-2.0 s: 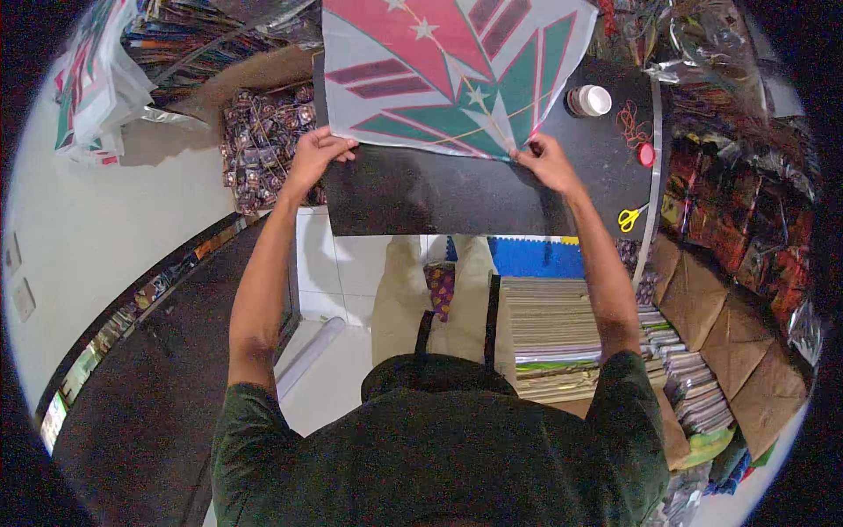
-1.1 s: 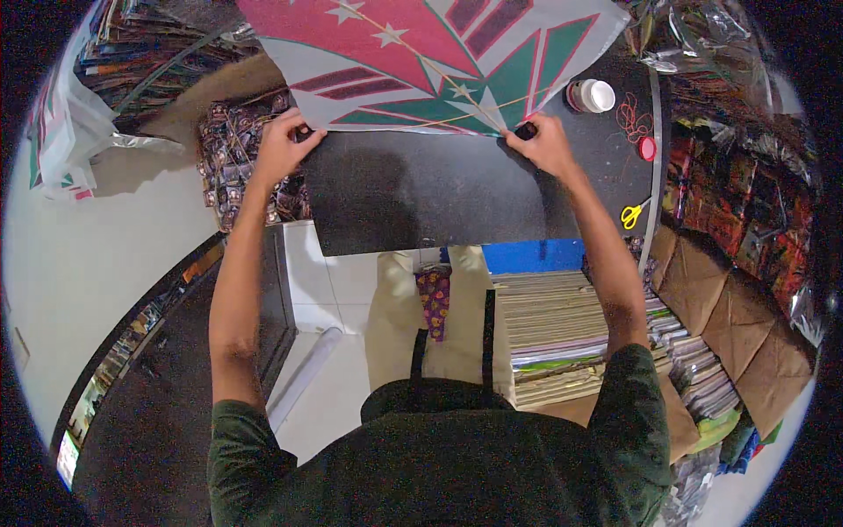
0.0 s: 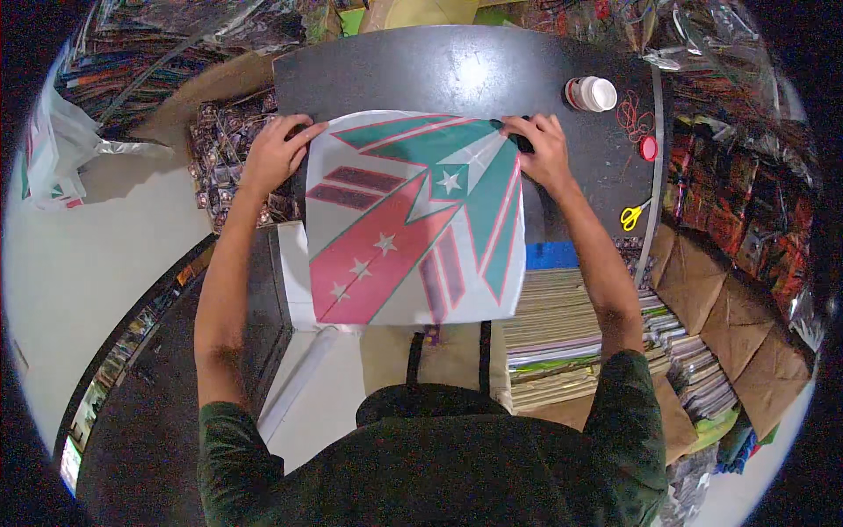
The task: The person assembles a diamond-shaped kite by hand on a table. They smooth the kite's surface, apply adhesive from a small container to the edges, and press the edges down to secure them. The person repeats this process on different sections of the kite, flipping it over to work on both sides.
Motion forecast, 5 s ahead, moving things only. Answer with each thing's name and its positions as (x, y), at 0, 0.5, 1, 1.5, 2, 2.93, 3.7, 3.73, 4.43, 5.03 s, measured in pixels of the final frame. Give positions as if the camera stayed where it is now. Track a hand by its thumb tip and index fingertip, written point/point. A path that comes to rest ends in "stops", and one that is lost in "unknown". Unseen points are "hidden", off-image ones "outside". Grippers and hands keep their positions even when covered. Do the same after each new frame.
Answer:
left hand: (300, 143)/(323, 123) (294, 139)/(324, 119) (300, 143)/(325, 120) (306, 147)/(325, 120) (389, 148)/(386, 114) (444, 157)/(428, 104) (365, 133)/(327, 98) (365, 133)/(328, 99) (368, 133)/(329, 99) (331, 160)/(286, 138)
right hand: (503, 148)/(502, 120) (517, 149)/(503, 122) (497, 143)/(517, 115) (494, 139)/(526, 107) (493, 140)/(532, 106) (492, 140)/(530, 102) (481, 148)/(508, 114) (467, 153)/(492, 116) (461, 151)/(493, 116) (535, 158)/(554, 144)

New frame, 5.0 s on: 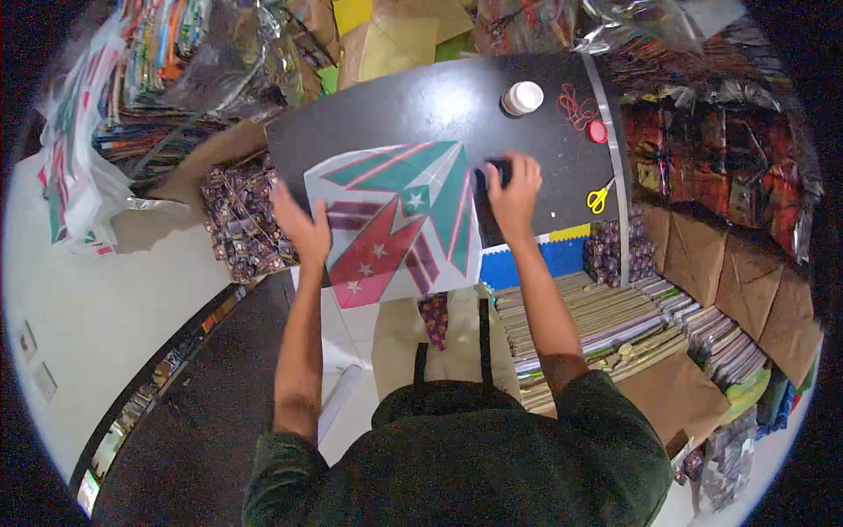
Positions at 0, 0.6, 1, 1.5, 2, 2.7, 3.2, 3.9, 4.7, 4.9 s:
white diamond kite with red and green star pattern: (398, 224) (398, 218) (344, 207) (280, 178) (444, 209) (392, 167) (385, 168) stops
left hand: (321, 202)/(282, 187) (348, 287)/(351, 277) (311, 288)/(306, 270) (287, 297)/(281, 277) (377, 339)/(379, 325) (338, 243)/(342, 226) (349, 444)/(363, 423) (418, 369)/(417, 347) (594, 239)/(622, 213) (580, 241)/(603, 217)
right hand: (489, 168)/(503, 151) (522, 221)/(526, 226) (520, 158)/(522, 173) (523, 151)/(518, 165) (491, 184)/(445, 180) (478, 262)/(473, 261) (339, 421)/(366, 457) (406, 383)/(412, 369) (656, 204)/(654, 186) (644, 230)/(644, 214)

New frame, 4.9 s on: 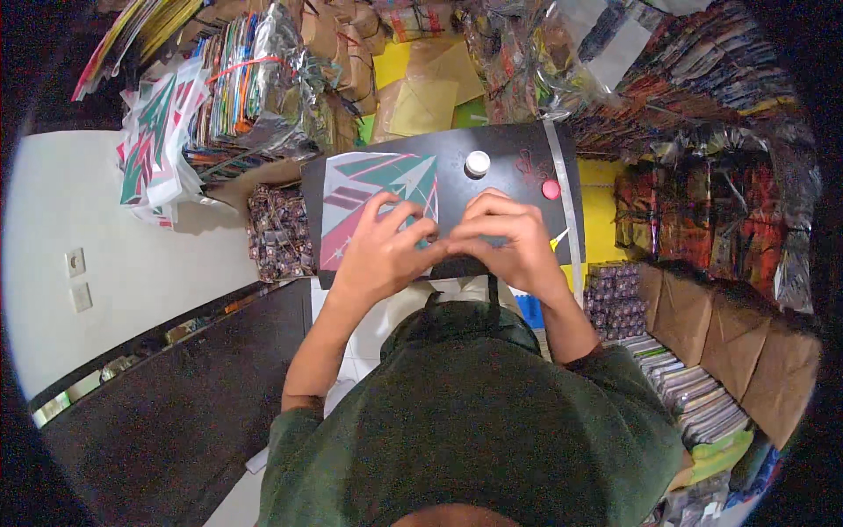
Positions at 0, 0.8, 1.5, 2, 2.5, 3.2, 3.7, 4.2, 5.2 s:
left hand: (438, 255)/(448, 240) (326, 312)/(321, 289) (262, 314)/(254, 297) (282, 315)/(277, 293) (304, 322)/(304, 302) (336, 247)/(327, 237) (339, 222)/(334, 212) (337, 237)/(328, 222) (351, 256)/(352, 255)
right hand: (455, 244)/(451, 233) (313, 271)/(309, 263) (255, 285)/(260, 286) (288, 272)/(297, 289) (326, 292)/(331, 294) (342, 285)/(347, 297) (375, 303)/(380, 313) (369, 288)/(374, 293) (462, 252)/(477, 263)

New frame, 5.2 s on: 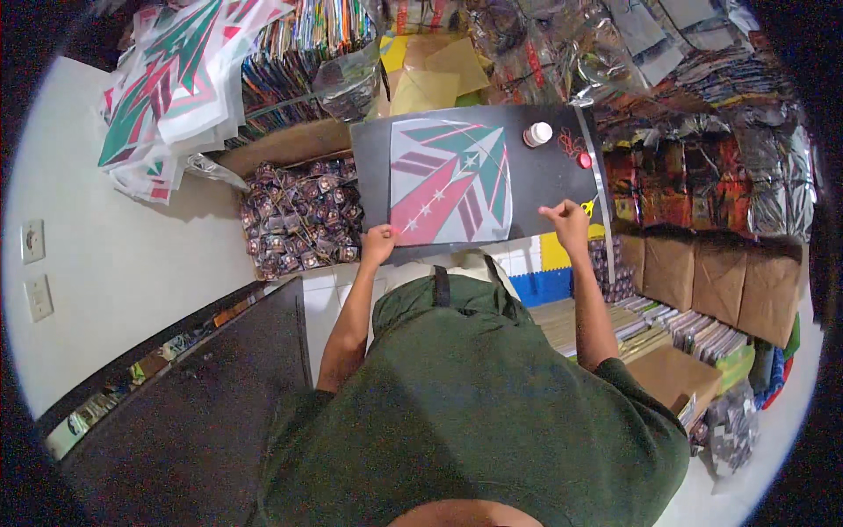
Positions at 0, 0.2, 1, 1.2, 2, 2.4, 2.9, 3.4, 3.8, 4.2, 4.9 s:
white diamond kite with red and green star pattern: (450, 180) (450, 179) (421, 169) (423, 164) (421, 163) (415, 163) stops
left hand: (399, 232)/(398, 232) (398, 236)/(397, 235) (413, 248)/(412, 249) (414, 246)/(414, 245) (390, 239)/(379, 230) (389, 244)/(404, 227) (394, 247)/(409, 232) (387, 247)/(406, 230) (393, 245)/(393, 226) (408, 251)/(406, 252) (405, 257)/(406, 257)
right hand: (543, 210)/(555, 219) (549, 166)/(560, 168) (533, 144)/(536, 139) (534, 146)/(538, 140) (489, 202)/(493, 190) (422, 255)/(422, 232) (421, 261)/(415, 242) (419, 259)/(409, 244) (424, 240)/(420, 226) (418, 225)/(415, 207) (409, 227)/(413, 200)

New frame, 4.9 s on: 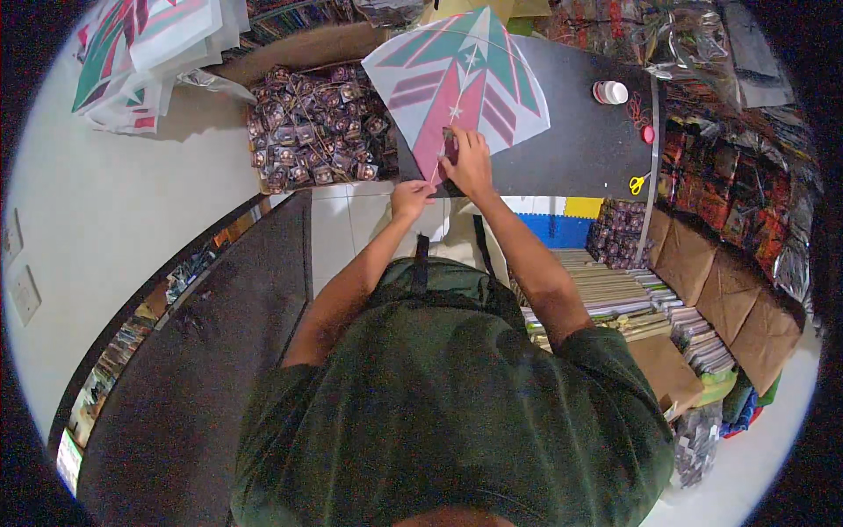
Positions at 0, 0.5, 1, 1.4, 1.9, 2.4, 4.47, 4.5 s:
left hand: (432, 187)/(433, 187) (430, 183)/(433, 186) (421, 187)/(419, 176) (415, 180)/(434, 166) (410, 181)/(434, 167) (415, 178)/(436, 165) stops
right hand: (443, 157)/(452, 128) (443, 156)/(451, 124) (442, 153)/(453, 124) (454, 180)/(458, 161) (446, 202)/(439, 182) (443, 201)/(437, 183) (464, 187)/(459, 170) (464, 187)/(459, 170)

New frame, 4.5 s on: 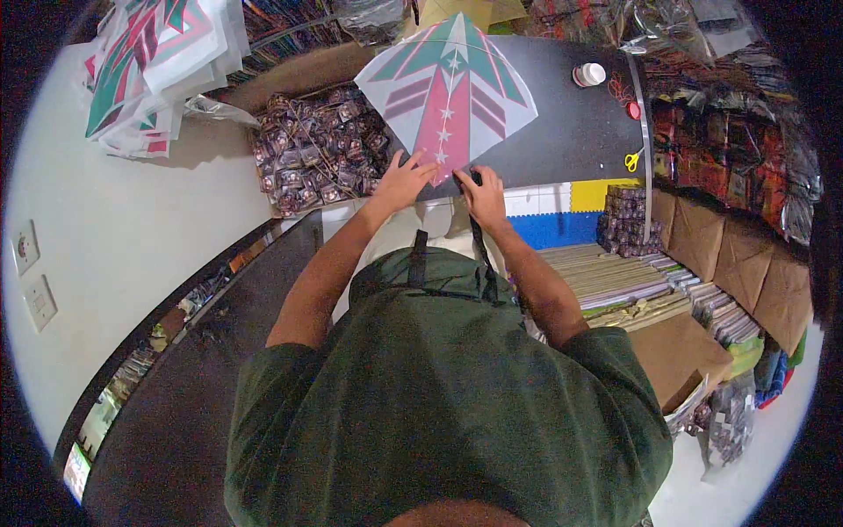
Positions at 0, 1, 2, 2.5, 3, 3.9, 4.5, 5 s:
right hand: (466, 186)/(458, 170) (469, 185)/(465, 164) (466, 182)/(464, 165) (452, 192)/(447, 176) (457, 186)/(455, 171) (452, 188)/(451, 173) (443, 192)/(442, 179) (435, 202)/(436, 188)

